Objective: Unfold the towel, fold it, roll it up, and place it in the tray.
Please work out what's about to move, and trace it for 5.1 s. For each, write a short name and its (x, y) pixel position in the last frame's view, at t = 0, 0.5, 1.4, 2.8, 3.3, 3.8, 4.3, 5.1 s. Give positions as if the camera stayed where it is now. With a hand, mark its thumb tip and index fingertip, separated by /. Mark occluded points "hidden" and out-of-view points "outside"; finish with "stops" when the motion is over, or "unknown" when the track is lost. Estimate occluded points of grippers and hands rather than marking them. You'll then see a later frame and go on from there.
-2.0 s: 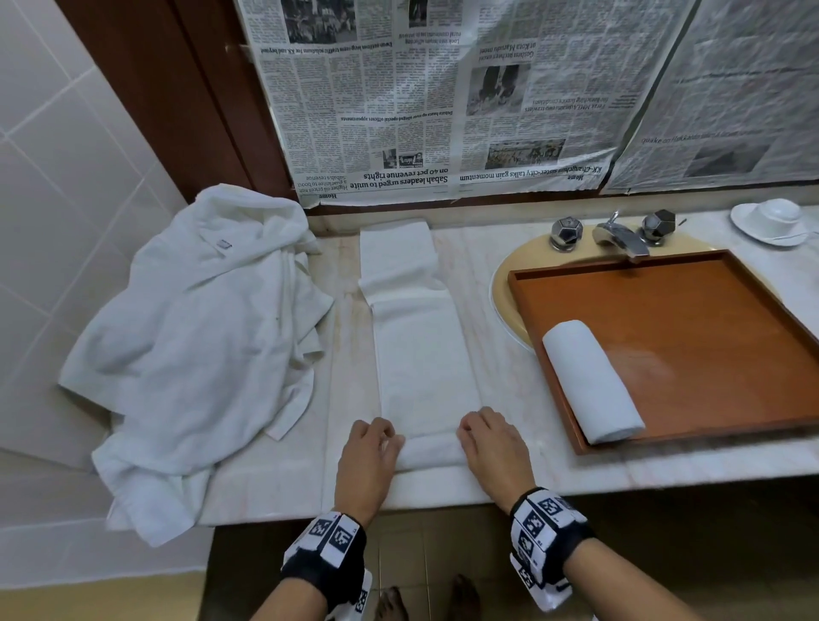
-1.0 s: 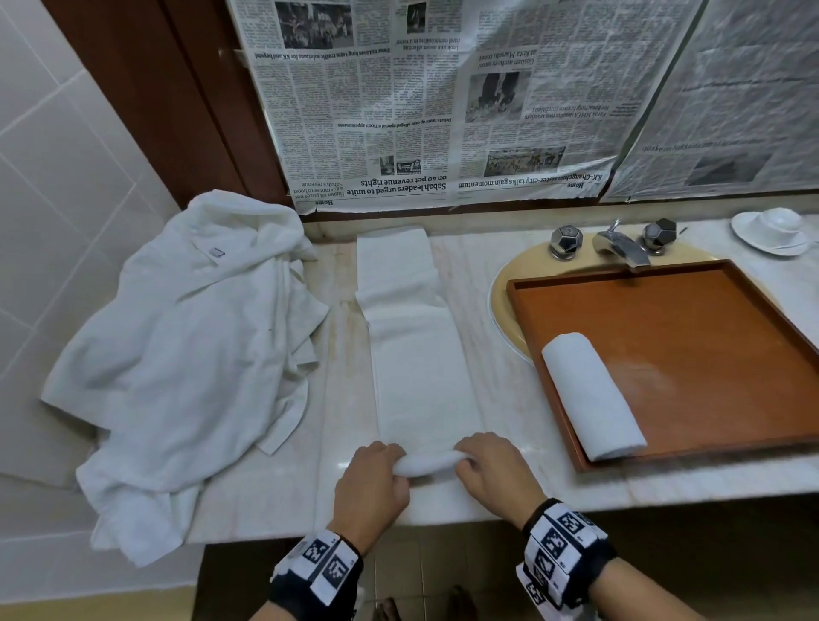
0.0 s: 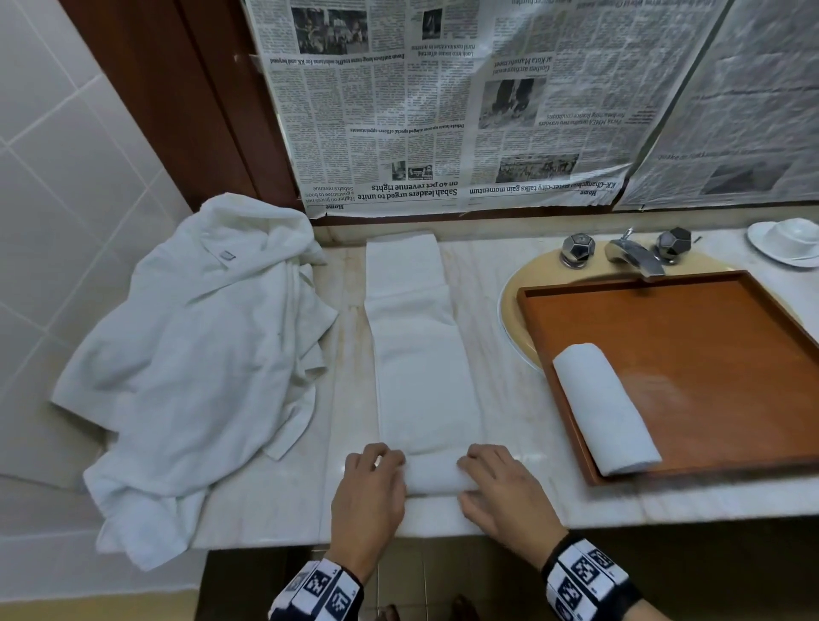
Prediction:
white hand towel: (421, 371) (429, 372) (428, 376) (429, 382) (428, 380) (433, 389) stops
left hand: (407, 480)/(406, 469) (410, 488)/(404, 473) (427, 503)/(413, 466) (426, 488)/(409, 449) (428, 491)/(414, 442) (429, 469)/(413, 456) (435, 461)/(420, 455) (440, 461)/(425, 439)
right hand: (465, 504)/(460, 478) (462, 474)/(459, 466) (462, 462)/(456, 448) (470, 458)/(457, 451) (447, 476)/(452, 448) (448, 489)/(458, 458) (450, 466)/(467, 450) (443, 480)/(459, 442)

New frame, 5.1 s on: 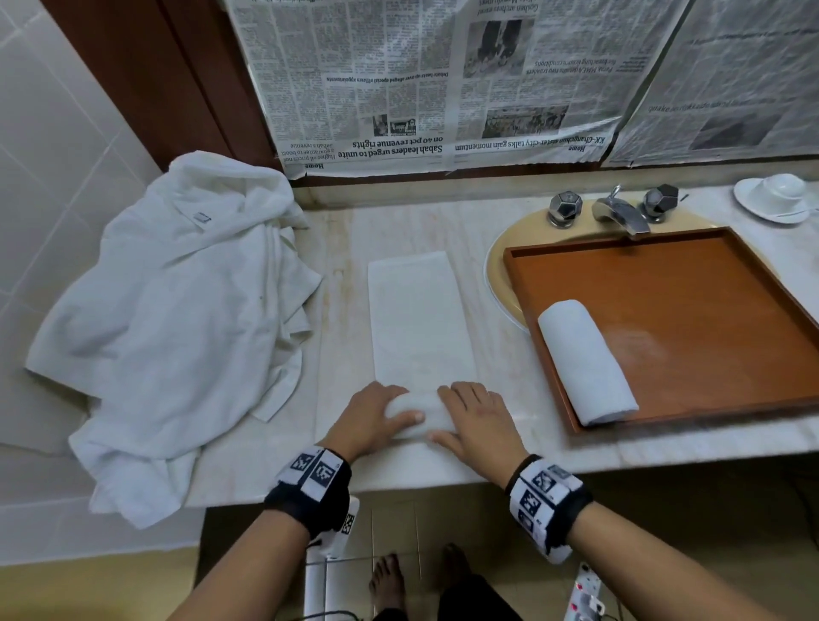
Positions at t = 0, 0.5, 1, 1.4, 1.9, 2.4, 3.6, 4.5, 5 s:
white hand towel: (421, 348) (428, 350) (425, 350) (422, 344) (424, 377) (426, 382) (430, 396) (433, 420) (434, 419)
left hand: (426, 416)/(412, 397) (427, 431)/(408, 392) (427, 410)/(410, 384) (432, 419)/(412, 367) (426, 422)/(416, 406) (434, 429)/(414, 396) (437, 425)/(415, 391) (433, 467)/(419, 402) (433, 464)/(422, 391)
right hand: (430, 434)/(445, 399) (440, 402)/(451, 389) (440, 378)/(448, 389) (427, 392)/(439, 378) (428, 441)/(447, 401) (438, 451)/(452, 401) (442, 444)/(452, 389) (443, 450)/(451, 415) (451, 446)/(452, 401)

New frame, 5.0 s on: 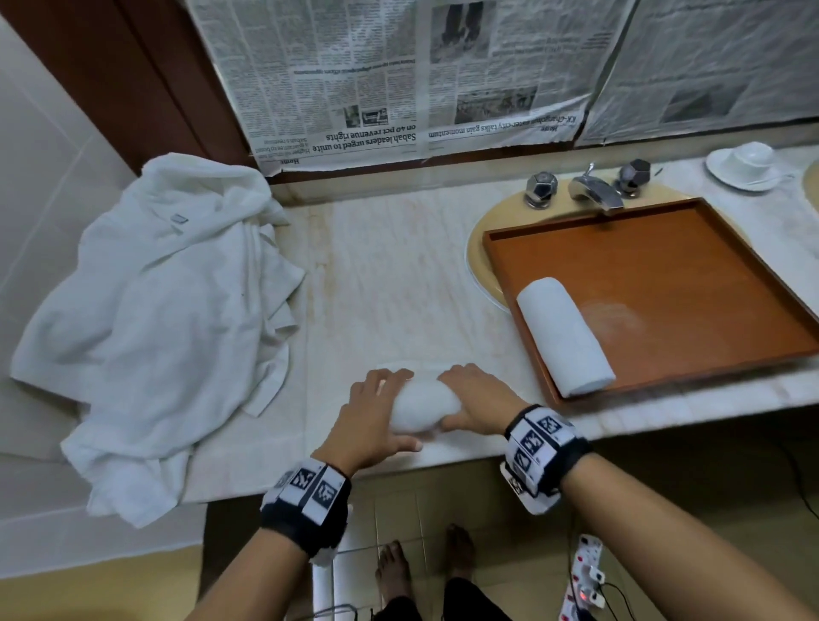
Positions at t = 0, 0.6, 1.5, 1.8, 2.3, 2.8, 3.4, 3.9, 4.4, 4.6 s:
white hand towel: (420, 402) (422, 404) (431, 418) (428, 421) (447, 412) (567, 327) (580, 333) (579, 341) stops
left hand: (420, 445)/(407, 375) (416, 428)/(404, 386) (412, 454)/(405, 402) (406, 456)/(401, 411) (430, 436)/(429, 401) (604, 298)/(599, 270) (625, 296)/(626, 284) (620, 289)/(619, 283) (625, 284)/(603, 288) (628, 283)/(600, 293)
right hand: (437, 426)/(437, 383) (432, 433)/(446, 383) (435, 453)/(453, 404) (437, 455)/(450, 405) (468, 444)/(477, 391) (607, 339)/(614, 311) (627, 323)/(636, 302) (623, 322)/(625, 320) (632, 317)/(639, 352) (634, 316)/(642, 353)

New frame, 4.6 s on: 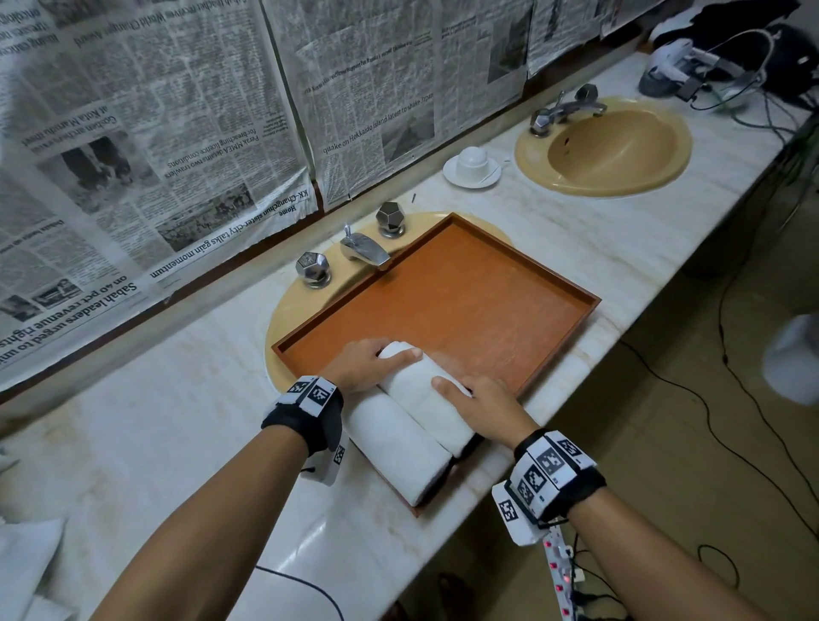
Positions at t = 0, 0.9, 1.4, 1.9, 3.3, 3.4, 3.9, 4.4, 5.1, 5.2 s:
white hand towel: (427, 393) (420, 384) (438, 372) stops
left hand: (418, 349)/(405, 361) (381, 369)/(364, 346) (256, 496)/(238, 464) outside outside outside outside outside/(57, 599) outside outside
right hand: (438, 380)/(463, 410) (422, 398)/(434, 355) (325, 460)/(335, 400) outside/(115, 572) outside outside outside (141, 573)/(151, 520) outside outside

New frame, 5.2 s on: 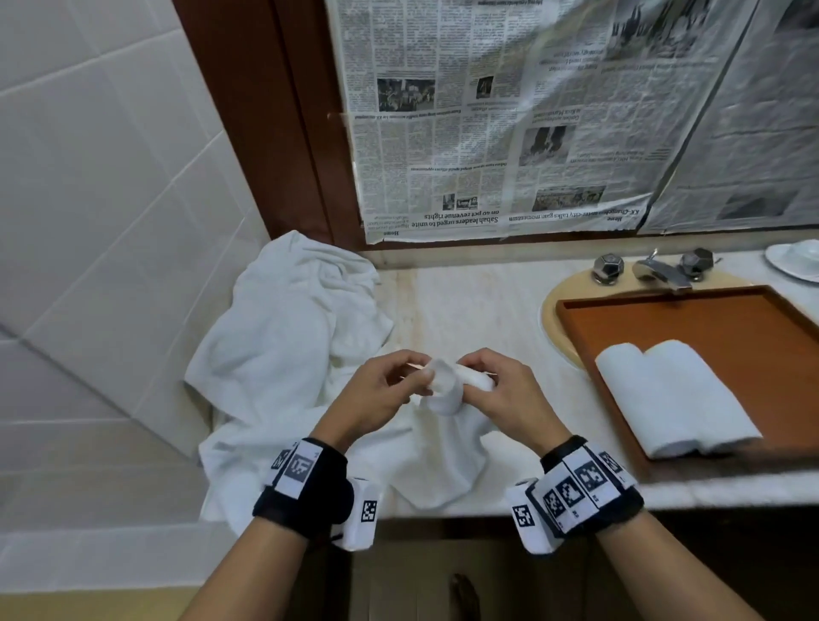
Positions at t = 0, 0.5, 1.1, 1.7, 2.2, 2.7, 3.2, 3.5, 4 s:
white towel with yellow stain: (435, 448) (423, 463) (446, 448) (506, 505) (521, 541) (535, 525) (516, 497) (500, 477) (504, 401)
left hand: (431, 371)/(434, 368) (386, 415)/(388, 391) (398, 433)/(387, 406) (445, 467)/(433, 432) (454, 509)/(460, 504) (408, 422)/(402, 433) (378, 369)/(389, 372) (383, 357)/(383, 367) (400, 306)/(405, 308)
right hand: (454, 388)/(457, 372) (490, 455)/(496, 457) (506, 413)/(505, 420) (556, 459)/(556, 466) (578, 466)/(577, 472) (623, 418)/(619, 419) (632, 366)/(634, 371) (611, 352)/(611, 358) (582, 294)/(584, 300)

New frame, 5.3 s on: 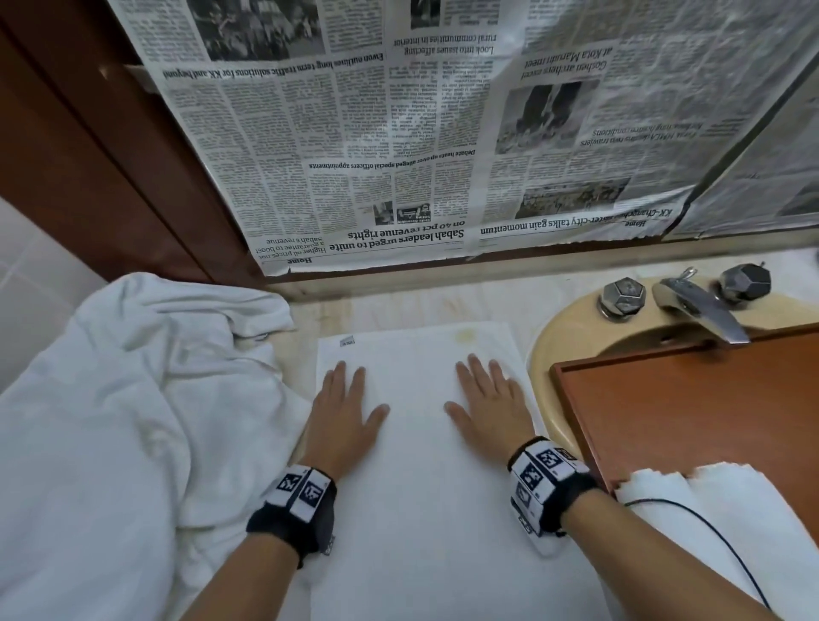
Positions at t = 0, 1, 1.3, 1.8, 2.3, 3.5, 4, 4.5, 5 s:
white towel with yellow stain: (429, 493) (436, 504) (435, 504) (450, 507) (415, 506) stops
left hand: (385, 402)/(357, 369) (503, 372)/(521, 354) (506, 364)/(509, 362) (506, 351)/(508, 347) (433, 322)/(439, 324) (356, 376)/(351, 348) (361, 375)/(345, 346) (363, 426)/(346, 392) (377, 439)/(358, 401)
right hand: (452, 400)/(463, 360) (547, 529)/(561, 493) (542, 524)/(551, 515) (565, 521)/(575, 526) (483, 518)/(494, 522) (387, 400)/(396, 379) (421, 367)/(427, 337) (444, 417)/(451, 381) (421, 445)/(425, 406)

